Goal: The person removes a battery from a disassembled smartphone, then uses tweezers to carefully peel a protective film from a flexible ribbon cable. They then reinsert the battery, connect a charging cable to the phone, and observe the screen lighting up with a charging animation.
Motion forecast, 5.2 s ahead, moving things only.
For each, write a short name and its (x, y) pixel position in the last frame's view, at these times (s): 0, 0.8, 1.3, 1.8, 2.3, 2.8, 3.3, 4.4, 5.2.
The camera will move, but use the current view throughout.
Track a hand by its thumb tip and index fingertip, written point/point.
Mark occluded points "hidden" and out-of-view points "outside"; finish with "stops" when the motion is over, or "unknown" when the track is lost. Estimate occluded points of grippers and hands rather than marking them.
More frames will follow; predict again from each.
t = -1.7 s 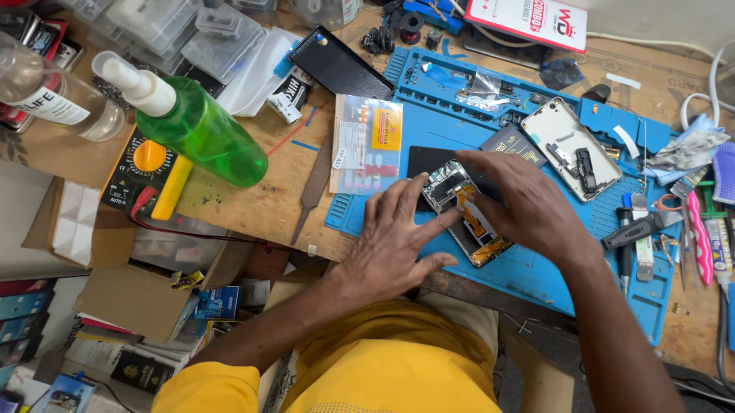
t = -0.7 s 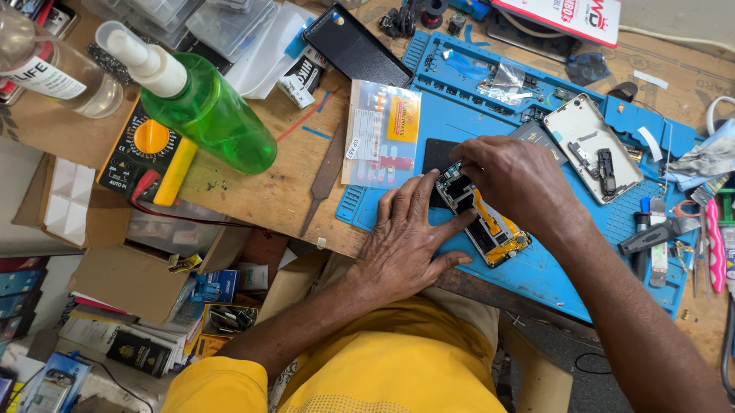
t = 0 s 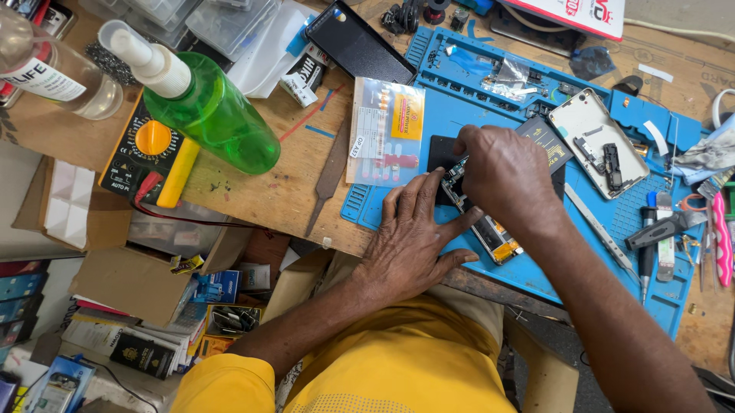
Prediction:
phone circuit board: (456, 173) (459, 169) (460, 168) (464, 166) (462, 168) (465, 170) (463, 170) (463, 169) (475, 184)
metal tweezers: (599, 229) (599, 229) (599, 229) (599, 229) (595, 228) (590, 227) (602, 142) (549, 115) (625, 152)
left hand: (475, 257)/(477, 213) (477, 255)/(478, 210) (464, 235)/(468, 197) (462, 148)/(450, 146) (459, 145)/(447, 144) (466, 152)/(461, 147) (461, 152)/(455, 155) (464, 147)/(461, 149) (466, 194)/(456, 187)
right hand: (477, 169)/(464, 151) (473, 164)/(471, 153) (500, 146)/(488, 136) (493, 169)/(487, 154) (514, 155)/(508, 137) (601, 249)/(605, 223) (598, 133)/(616, 112) (536, 119)/(558, 95) (615, 153)/(632, 123)

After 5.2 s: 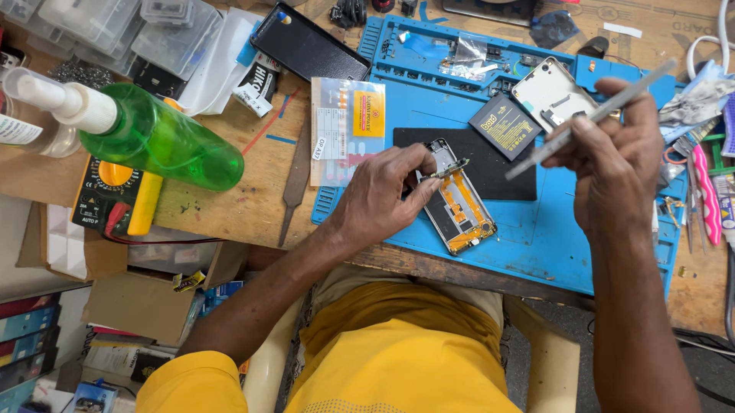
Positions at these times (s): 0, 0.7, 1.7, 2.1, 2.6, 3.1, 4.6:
phone circuit board: (444, 171) (460, 192) (454, 195) (458, 197) (435, 158) (438, 161) (452, 171)
metal tweezers: (588, 120) (557, 224) stops
left hand: (436, 183)/(426, 176) (448, 225)/(450, 207) (438, 220)/(445, 207) (439, 223)/(445, 207) (423, 166)/(426, 149) (420, 164)/(431, 149) (344, 139)/(311, 72)
right hand: (583, 122)/(598, 88) (500, 179)/(496, 172) (473, 178)/(459, 175) (474, 180)/(467, 177) (490, 141)/(479, 132) (472, 182)/(471, 158) (479, 174)/(476, 156)

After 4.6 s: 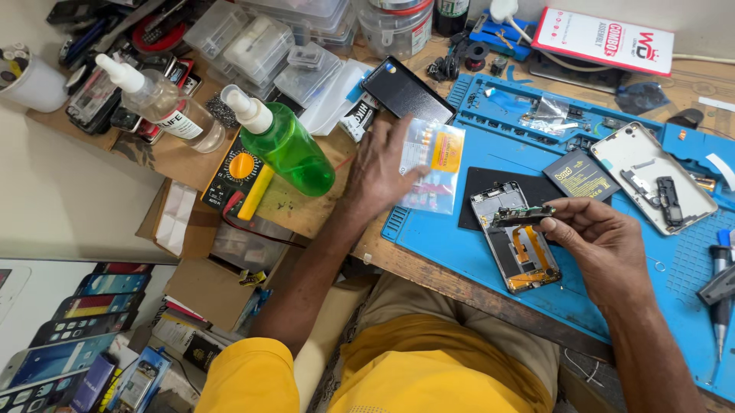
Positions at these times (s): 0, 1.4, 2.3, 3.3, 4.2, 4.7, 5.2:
phone circuit board: (523, 215) (499, 203) stops
clear plastic bag with yellow label: (430, 166) (492, 134) (532, 165) (504, 154) (493, 162) (488, 163) (482, 173)
orange flex ribbon cable with red board: (427, 189) (477, 168) (518, 198) hidden hidden hidden hidden
left hand: (421, 174)/(404, 114) (463, 108)/(465, 108) (530, 125)/(541, 108) (485, 138)/(497, 135) (490, 165)/(490, 158) (487, 171)/(487, 162) (482, 181)/(478, 166)
right hand: (550, 225)/(549, 208) (522, 150)/(511, 150) (564, 133)/(556, 126) (502, 175)/(510, 157) (505, 179)/(515, 167) (502, 181)/(510, 169) (526, 166)/(530, 164)

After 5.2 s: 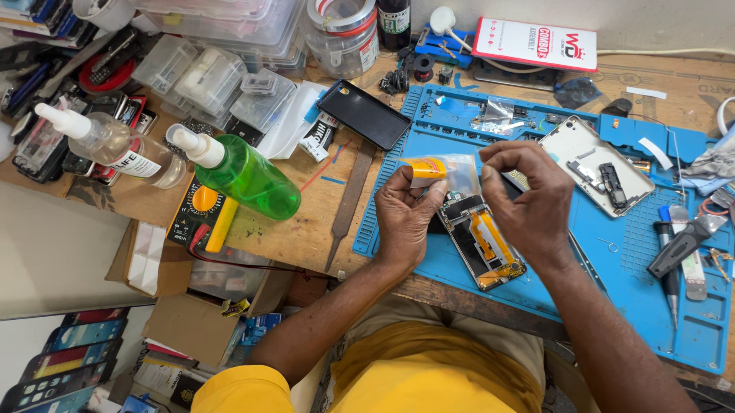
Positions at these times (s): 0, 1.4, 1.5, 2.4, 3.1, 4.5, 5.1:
clear plastic bag with yellow label: (442, 178) (428, 174) (428, 174) (428, 172) (428, 175) (409, 178) (400, 180)
left hand: (444, 186)/(438, 172) (441, 191)/(437, 177) (439, 193)/(434, 176) (444, 194)/(455, 189) (438, 197)/(447, 190) (420, 198)/(423, 198) (426, 202)/(425, 205)
right hand: (481, 167)/(484, 165) (465, 184)/(464, 185) (464, 184)/(463, 187) (461, 183)/(466, 189) (459, 186)/(465, 188) (435, 216)/(448, 184) (435, 201)/(441, 199)

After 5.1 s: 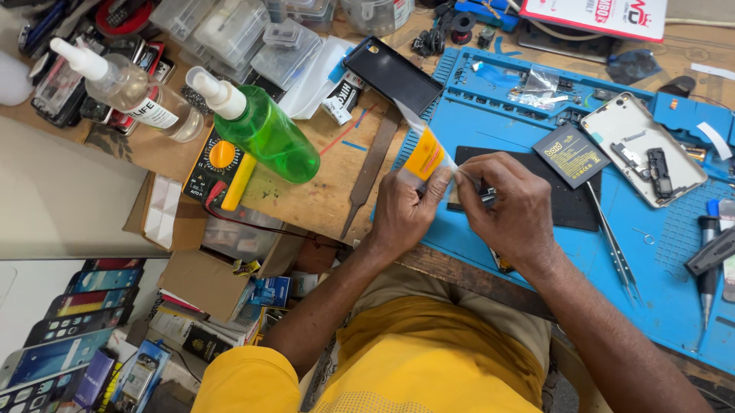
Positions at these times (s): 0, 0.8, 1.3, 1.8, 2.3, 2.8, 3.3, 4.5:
clear plastic bag with yellow label: (425, 149) (439, 142) (442, 142) (443, 153) (438, 141) (440, 136) (437, 153) (432, 177)
orange flex ribbon cable with red board: hidden hidden hidden (464, 134) (459, 127) (454, 120) hidden (440, 162)
left hand: (451, 175)/(448, 178) (438, 167)/(431, 166) (446, 171)/(432, 165) (423, 157)/(414, 160) (438, 174)/(423, 165) (439, 161)/(428, 152) (427, 160)/(413, 165) (440, 168)/(433, 172)
right hand: (461, 174)/(467, 173) (451, 172)/(467, 154) (451, 170)/(460, 168) (473, 159)/(477, 162) (455, 146)/(460, 143) (445, 161)/(451, 158) (464, 155)/(469, 154) (454, 167)/(453, 162)

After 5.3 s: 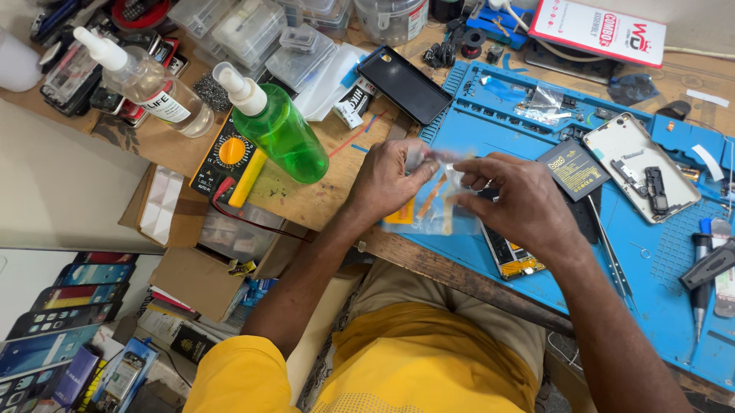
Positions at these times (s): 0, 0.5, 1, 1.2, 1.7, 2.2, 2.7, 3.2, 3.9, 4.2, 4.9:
clear plastic bag with yellow label: (432, 193) (437, 193) (425, 202) (436, 208) (428, 199) (432, 209) (438, 190) (442, 201) (446, 207) (432, 186) (381, 151)
orange flex ribbon cable with red board: (438, 174) (444, 181) (442, 182) (442, 187) (439, 189) (447, 189) (442, 174) (453, 186) (463, 195) (507, 178) (530, 215)
left hand: (437, 163)/(435, 154) (446, 164)/(438, 162) (437, 182)/(443, 161) (437, 180)/(437, 157) (439, 162)/(436, 160) (438, 162)/(433, 166) (411, 147)/(415, 162) (426, 152)/(428, 169) (440, 163)/(442, 174) (417, 140)/(430, 141) (485, 179)/(505, 189)
right hand: (452, 198)/(458, 168) (459, 168)/(465, 168) (471, 164)/(476, 163) (463, 170)/(468, 168) (447, 171)/(460, 166) (461, 170)/(467, 171) (504, 152)/(496, 151) (522, 162)/(525, 140) (476, 196)/(478, 183) (519, 177)/(516, 166) (554, 216)/(557, 217)

